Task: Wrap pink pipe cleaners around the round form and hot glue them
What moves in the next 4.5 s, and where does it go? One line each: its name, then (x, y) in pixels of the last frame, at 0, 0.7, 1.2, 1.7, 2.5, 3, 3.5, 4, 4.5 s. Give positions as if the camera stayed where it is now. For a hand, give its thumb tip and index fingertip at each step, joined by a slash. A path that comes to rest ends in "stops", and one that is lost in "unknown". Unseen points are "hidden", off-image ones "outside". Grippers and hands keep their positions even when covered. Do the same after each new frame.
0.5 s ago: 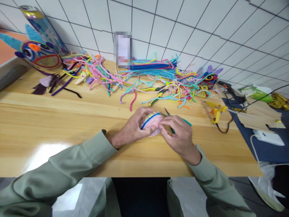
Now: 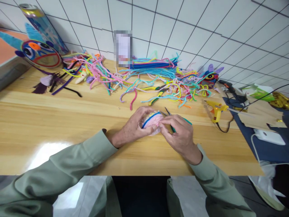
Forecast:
left hand: (155, 127)/(155, 112) (156, 126)/(154, 111) (155, 126)/(154, 111) (153, 121)/(153, 110) (154, 124)/(151, 110) stops
right hand: (160, 122)/(159, 125) (163, 122)/(159, 123) (160, 127)/(157, 123) (159, 129)/(156, 121) (161, 128)/(155, 122) (162, 125)/(158, 124) (164, 123)/(164, 124) (167, 121)/(165, 121) (166, 121)/(165, 120)

